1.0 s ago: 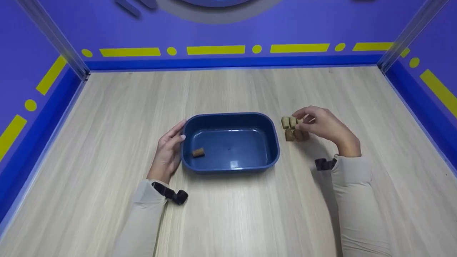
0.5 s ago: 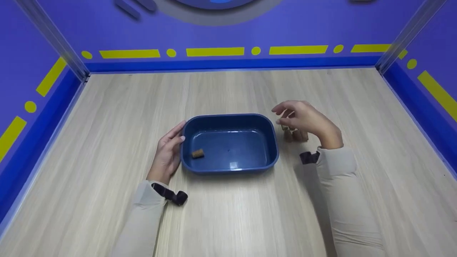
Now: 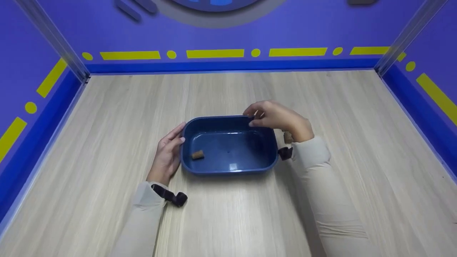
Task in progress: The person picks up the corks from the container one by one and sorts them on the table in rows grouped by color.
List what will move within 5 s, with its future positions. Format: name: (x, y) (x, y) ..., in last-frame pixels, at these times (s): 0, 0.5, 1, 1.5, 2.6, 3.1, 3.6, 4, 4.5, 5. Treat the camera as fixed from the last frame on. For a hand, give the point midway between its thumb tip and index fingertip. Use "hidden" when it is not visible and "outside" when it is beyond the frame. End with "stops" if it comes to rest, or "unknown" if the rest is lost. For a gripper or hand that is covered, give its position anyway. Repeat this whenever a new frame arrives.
dark brown cork: (198, 155) (198, 155) (198, 155) (197, 154) (214, 143) (235, 132) (277, 127) (299, 130) (312, 133) (312, 136)
right hand: (251, 123) (227, 127) (209, 138) (203, 153) (217, 147) (239, 135) (275, 131) (297, 134) (311, 138) (311, 140)

